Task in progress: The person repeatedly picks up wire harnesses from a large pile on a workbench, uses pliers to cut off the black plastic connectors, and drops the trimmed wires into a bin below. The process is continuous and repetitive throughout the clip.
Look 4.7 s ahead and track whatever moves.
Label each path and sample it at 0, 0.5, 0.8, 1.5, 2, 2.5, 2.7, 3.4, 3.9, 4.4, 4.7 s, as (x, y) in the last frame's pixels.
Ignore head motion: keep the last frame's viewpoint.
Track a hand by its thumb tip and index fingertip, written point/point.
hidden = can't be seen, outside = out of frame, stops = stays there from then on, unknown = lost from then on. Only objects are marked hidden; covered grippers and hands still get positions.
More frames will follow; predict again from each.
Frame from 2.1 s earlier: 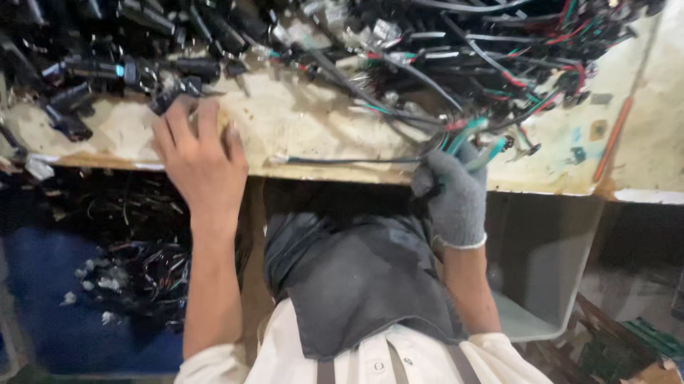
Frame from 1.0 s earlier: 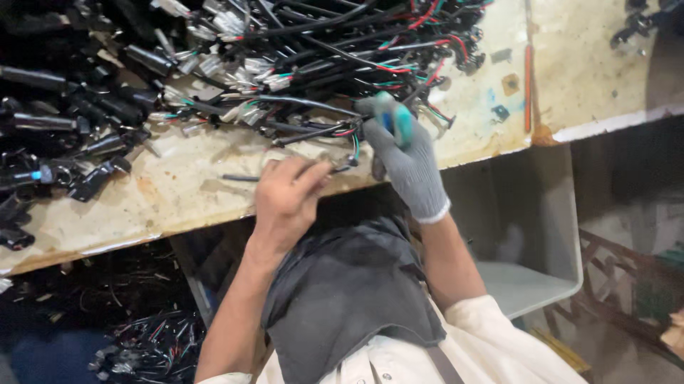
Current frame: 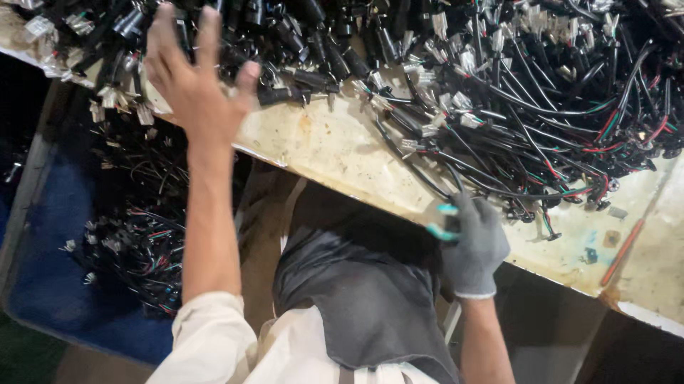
teal-handled pliers: (447, 222) (461, 234) (469, 236) (503, 256) (464, 291) (474, 292) (593, 317) (533, 166) (443, 232) (461, 227) (451, 240)
black wire harness: (440, 171) (452, 179) (464, 181) (454, 187) (434, 193) (430, 189) (427, 194) (432, 246) hidden hidden hidden
black ignition switch: hidden hidden (313, 84) (418, 240) (413, 256) (410, 251) (403, 260) (431, 344) hidden hidden hidden
black wire harness: (404, 158) (404, 158) (404, 158) (404, 158) (404, 158) (404, 158) (404, 158) (406, 161) (382, 172) (390, 169) (414, 163)
black ignition switch: hidden (339, 155) (339, 155) (339, 155) (339, 155) (339, 155) (339, 155) (339, 155) (336, 153) (404, 232) (373, 243)
left hand: (273, 55)/(233, 6) (354, 104)/(342, 66) (343, 84)/(326, 48) (415, 245)/(431, 231) (422, 270)/(432, 245) (422, 268)/(426, 242) (414, 277)/(417, 253) (417, 324)/(451, 293) (337, 177)/(331, 150) (392, 238)/(398, 227) (378, 235)/(381, 243)
right hand: (457, 215)/(461, 189) (471, 233)/(482, 217) (468, 227)/(482, 221) (472, 241)/(481, 232) (445, 268)/(455, 256) (453, 261)/(461, 262) (527, 287)/(522, 288) (503, 168)/(512, 162) (459, 227)/(472, 206) (464, 226)/(472, 210) (455, 241)/(460, 223)

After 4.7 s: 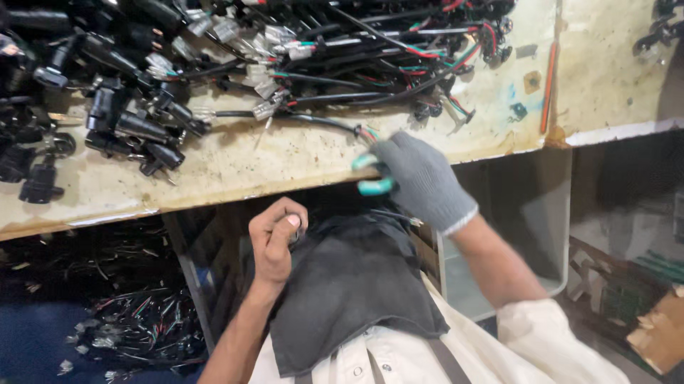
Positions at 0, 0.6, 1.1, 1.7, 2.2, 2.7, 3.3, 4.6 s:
teal-handled pliers: (374, 175) (356, 240) (368, 256) (476, 191) (456, 139) (475, 147) (380, 149) (477, 161)
black wire harness: (299, 117) (253, 163) (268, 158) (275, 167) (361, 223) (372, 218) hidden hidden
black ignition switch: (295, 226) (318, 217) (324, 225) (333, 232) (315, 233) (300, 235) (300, 235) hidden
black wire harness: hidden hidden hidden hidden hidden (396, 106) (380, 143) (311, 191)
black ignition switch: hidden hidden hidden hidden hidden hidden (185, 109) (355, 254)
left hand: (296, 216)/(308, 219) (340, 224)/(335, 197) (345, 231)/(343, 205) (347, 245)/(343, 215) (325, 228)/(327, 197) (181, 160)/(171, 137) (197, 122)/(194, 102) (369, 261)/(345, 192)
right hand: (380, 173)/(372, 155) (344, 224)/(348, 216) (347, 236)/(350, 228) (435, 205)/(435, 206) (447, 136)/(444, 113) (451, 138)/(470, 131) (368, 151)/(374, 130) (438, 188)/(439, 185)

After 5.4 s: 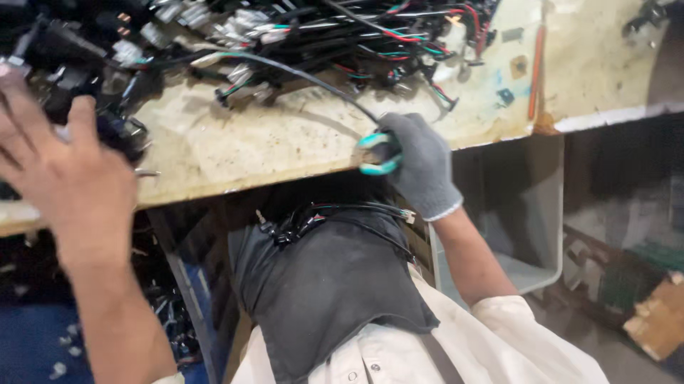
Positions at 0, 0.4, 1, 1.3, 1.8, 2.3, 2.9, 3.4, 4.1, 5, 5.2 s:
teal-handled pliers: (379, 154) (387, 144) (372, 132) (397, 171) (361, 182) (450, 170) (452, 116) (373, 135) (408, 106) (369, 176) (477, 172)
black wire harness: (299, 74) (312, 93) (315, 75) (296, 92) (268, 110) (272, 141) (367, 212) (346, 211) hidden hidden hidden
black ignition switch: hidden (102, 133) (199, 180) (299, 206) (308, 209) (311, 233) (292, 230) (278, 228) hidden hidden hidden
black wire harness: hidden hidden hidden hidden hidden hidden hidden (335, 45) (358, 44) (314, 102) (311, 109)
black ignition switch: hidden hidden hidden hidden hidden hidden hidden (146, 84) (306, 202) (311, 200) (313, 209)
left hand: (92, 164)/(93, 128) (111, 149)/(100, 123) (220, 192)/(201, 166) (305, 220)/(313, 197) (322, 219)/(312, 187) (332, 248)/(325, 216) (320, 230)/(329, 186) (159, 94)/(130, 83) (312, 211)/(311, 183) (325, 212)/(318, 182) (326, 224)/(322, 197)
right hand: (377, 142)/(390, 121) (406, 147)/(406, 121) (386, 135)/(388, 109) (359, 187)/(364, 166) (320, 223)/(325, 202) (420, 190)/(419, 196) (432, 99)/(426, 84) (375, 127)/(384, 116) (381, 129)/(384, 124) (341, 203)/(345, 191) (404, 183)/(407, 184)

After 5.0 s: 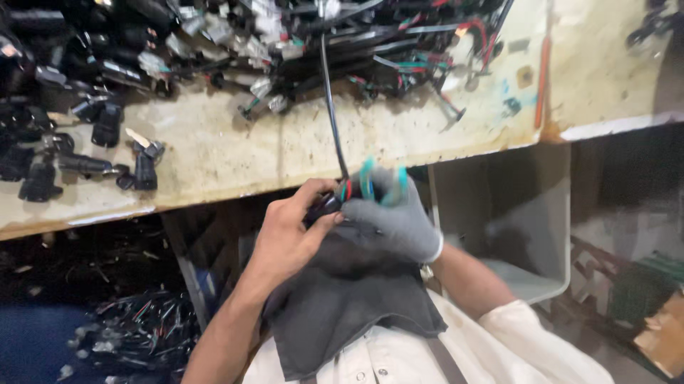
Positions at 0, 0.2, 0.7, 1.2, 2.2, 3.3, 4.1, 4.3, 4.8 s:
teal-handled pliers: (383, 183) (489, 180) (372, 89) (400, 64) (378, 134) (479, 178) (369, 55) (385, 38) (344, 134)
black wire harness: (331, 112) (329, 118) (321, 136) (368, 216) (374, 212) hidden hidden hidden hidden
black ignition switch: (324, 206) (326, 215) (330, 238) hidden hidden hidden hidden hidden hidden
black wire harness: hidden hidden hidden (343, 54) (360, 86) (315, 130) (382, 221) (372, 240) (368, 218)
black ignition switch: hidden hidden hidden hidden (273, 205) (316, 211) (306, 225) (303, 228) (296, 237)
left hand: (338, 218)/(331, 189) (338, 230)/(335, 203) (346, 242)/(343, 176) (298, 219)/(303, 187) (278, 218)/(253, 180) (328, 208)/(332, 192) (330, 231)/(344, 194) (309, 225)/(309, 198) (129, 151)/(100, 125)
right hand: (355, 209)/(359, 197) (418, 190)/(420, 191) (336, 91)/(336, 83) (413, 75)/(417, 44) (390, 142)/(399, 129) (390, 186)/(393, 183) (347, 62)/(346, 37) (395, 41)/(396, 11) (358, 134)/(354, 100)

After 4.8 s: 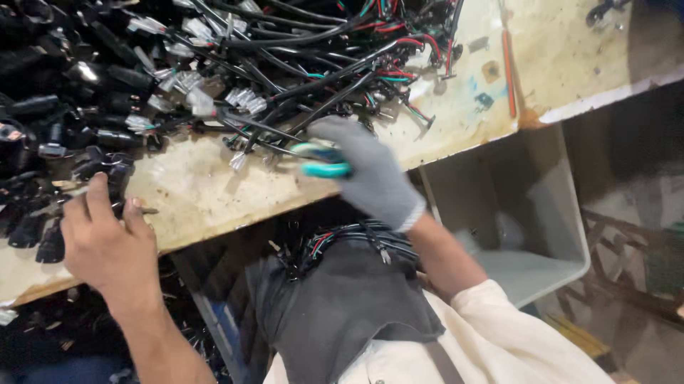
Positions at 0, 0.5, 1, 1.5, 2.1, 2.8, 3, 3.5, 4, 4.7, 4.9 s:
teal-handled pliers: (323, 160) (364, 164) (350, 165) (339, 259) (415, 146) (330, 171) (331, 178) (342, 269) (360, 208) (468, 178) (438, 174)
black wire harness: (262, 128) (294, 122) (293, 127) (252, 173) (277, 189) (342, 235) hidden hidden hidden hidden hidden
black ignition switch: (112, 192) (225, 236) (287, 217) (301, 237) (333, 261) (291, 262) hidden hidden hidden hidden hidden
black wire harness: hidden (258, 151) (258, 151) (258, 151) (258, 151) (256, 137) (257, 141) (258, 183) (281, 284) (280, 296) (288, 287)
black ignition switch: hidden hidden hidden hidden hidden (135, 152) (240, 230) (296, 235) (309, 229) (327, 269) (331, 263)
left hand: (136, 206)/(107, 188) (240, 249)/(208, 216) (298, 222)/(300, 201) (326, 235)/(317, 214) (357, 269)/(347, 229) (156, 167)/(136, 160) (271, 223)/(238, 204) (325, 229)/(327, 209) (323, 229)/(321, 211) (339, 270)/(342, 248) (352, 262)/(349, 241)
right hand: (336, 158)/(326, 128) (366, 164)/(363, 135) (369, 174)/(361, 132) (337, 242)/(322, 225) (394, 180)/(392, 176) (335, 168)/(344, 161) (340, 180)/(344, 159) (333, 261)/(309, 235) (344, 219)/(332, 206) (413, 218)/(410, 217) (404, 212)/(402, 209)

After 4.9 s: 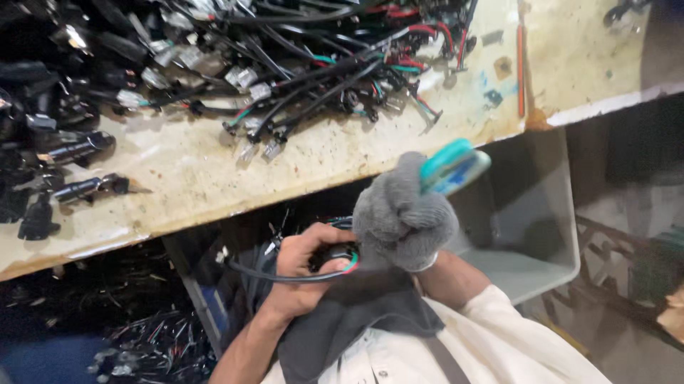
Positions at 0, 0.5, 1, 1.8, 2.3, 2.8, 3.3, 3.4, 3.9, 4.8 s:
teal-handled pliers: (449, 171) (384, 121) (349, 180) (440, 191) (423, 145) (330, 190) (340, 170) (335, 195) (329, 251) (355, 99)
black wire harness: (286, 278) (342, 225) hidden hidden hidden hidden hidden hidden hidden hidden
black ignition switch: (331, 256) (285, 255) hidden hidden hidden hidden hidden hidden hidden hidden
black wire harness: hidden hidden (271, 165) (243, 167) (323, 178) (340, 226) hidden hidden hidden hidden
black ignition switch: hidden hidden (79, 89) (312, 222) (297, 238) (282, 255) hidden hidden hidden hidden
black wire harness: hidden hidden hidden hidden hidden (274, 102) (289, 102) (286, 103) (272, 125) (273, 174)
black ignition switch: hidden hidden hidden (124, 125) (124, 125) (108, 120) (249, 210) (273, 217) (297, 216) (299, 262)
left hand: (352, 256)/(350, 234) (246, 206)/(246, 193) (102, 99)/(77, 85) (330, 229)/(319, 206) (339, 254)/(345, 207) (136, 147)/(143, 115) (252, 210)/(260, 177) (282, 220)/(289, 194) (317, 215)/(322, 198) (338, 264)/(333, 221)
right hand: (411, 208)/(408, 205) (375, 115)/(375, 97) (348, 182)/(355, 163) (360, 199)/(363, 185) (353, 161)/(363, 141) (342, 180)/(331, 159) (354, 165)/(341, 152) (351, 173)/(342, 162) (333, 227)/(325, 204) (313, 118)/(318, 109)

